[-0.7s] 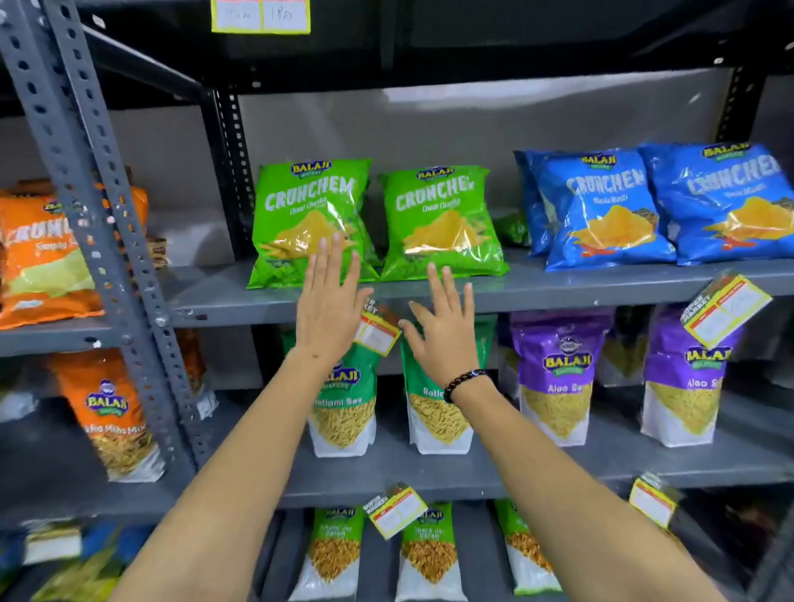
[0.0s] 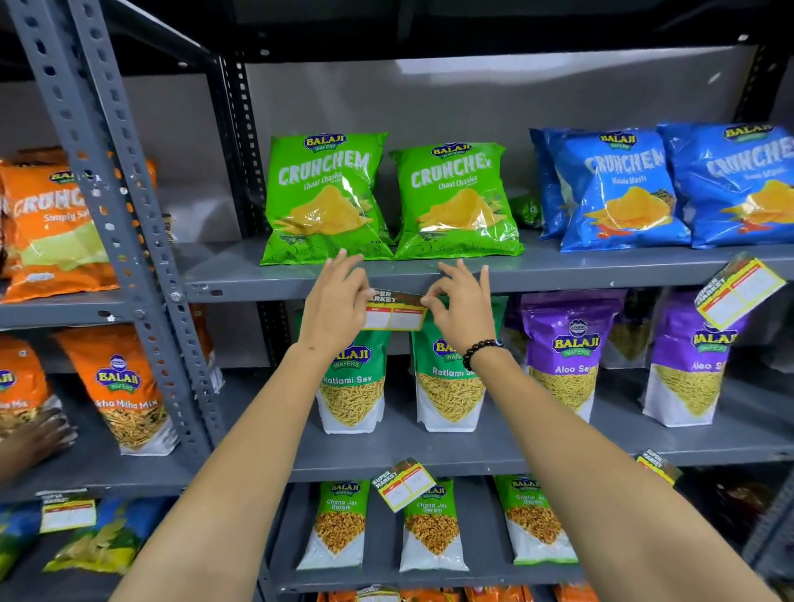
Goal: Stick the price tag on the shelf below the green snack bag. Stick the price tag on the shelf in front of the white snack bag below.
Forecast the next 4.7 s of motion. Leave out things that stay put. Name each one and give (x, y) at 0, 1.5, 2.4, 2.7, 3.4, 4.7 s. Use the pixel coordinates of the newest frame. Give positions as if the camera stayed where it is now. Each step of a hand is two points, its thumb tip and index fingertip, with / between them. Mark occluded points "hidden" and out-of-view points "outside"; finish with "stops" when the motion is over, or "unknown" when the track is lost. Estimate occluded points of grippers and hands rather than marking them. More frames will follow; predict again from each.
left hand: (366, 290)/(360, 297) (391, 293)/(346, 257) (377, 493)/(368, 493) (364, 486)/(365, 491) (369, 471)/(369, 474) (525, 478)/(511, 436)
right hand: (428, 295)/(430, 301) (407, 299)/(438, 250) (421, 475)/(421, 469) (422, 476)/(420, 470) (425, 469)/(427, 473) (579, 490)/(586, 466)

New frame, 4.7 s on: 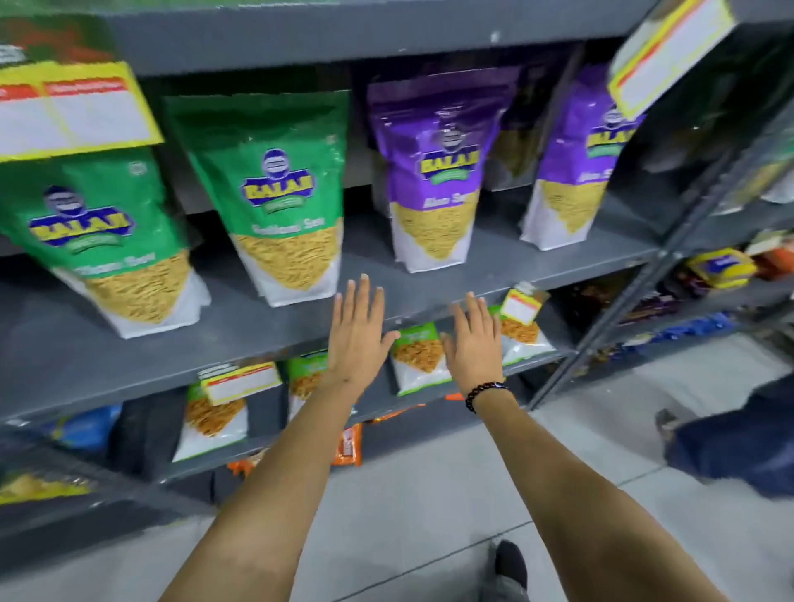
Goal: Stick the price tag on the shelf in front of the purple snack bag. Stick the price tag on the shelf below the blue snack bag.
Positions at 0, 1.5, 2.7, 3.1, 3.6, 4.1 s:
yellow supermarket price tag: (522, 304) (538, 300) (551, 295) (608, 296) stops
yellow supermarket price tag: (667, 50) (667, 50) (667, 50) (667, 50) (647, 55) (645, 75)
left hand: (391, 339)/(373, 296) (507, 304)/(511, 301) (529, 283)/(504, 258) (568, 187)/(539, 140) (610, 61)/(603, 80) (626, 33)/(617, 43)
right hand: (448, 339)/(457, 312) (560, 289)/(561, 290) (549, 276)/(561, 251) (657, 156)/(677, 104) outside (704, 20)/(715, 27)

